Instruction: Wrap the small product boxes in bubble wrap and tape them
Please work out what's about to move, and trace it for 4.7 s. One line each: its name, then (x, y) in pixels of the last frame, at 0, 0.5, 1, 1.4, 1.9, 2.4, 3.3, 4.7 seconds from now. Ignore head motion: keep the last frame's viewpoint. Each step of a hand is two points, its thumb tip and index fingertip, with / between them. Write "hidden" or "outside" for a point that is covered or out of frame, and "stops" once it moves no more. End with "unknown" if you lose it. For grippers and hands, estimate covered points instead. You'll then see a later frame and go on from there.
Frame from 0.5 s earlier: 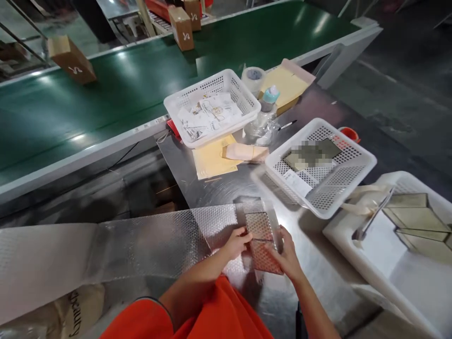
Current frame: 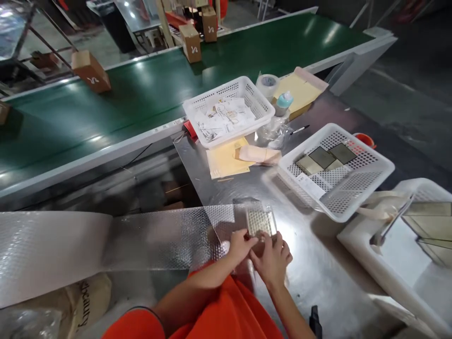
small flat gold product boxes: (261, 234) (241, 232) (269, 246) (260, 239) (280, 246) (269, 245) (256, 250) (269, 239)
long bubble wrap strip: (148, 241) (140, 243) (153, 243) (152, 242) (162, 245) (160, 250) (153, 251) (182, 247)
left hand: (256, 238)/(252, 238) (238, 233)/(238, 235) (264, 236)/(263, 240) (245, 242)/(245, 238) (276, 248)/(272, 242) (247, 231)/(243, 224) (252, 248)/(249, 244) (232, 260)/(242, 241)
right hand: (253, 243)/(262, 233) (235, 240)/(254, 219) (271, 245)/(279, 228) (246, 242)/(257, 222) (283, 244)/(286, 227) (269, 247)/(282, 229) (260, 248)/(272, 230) (308, 304)/(318, 295)

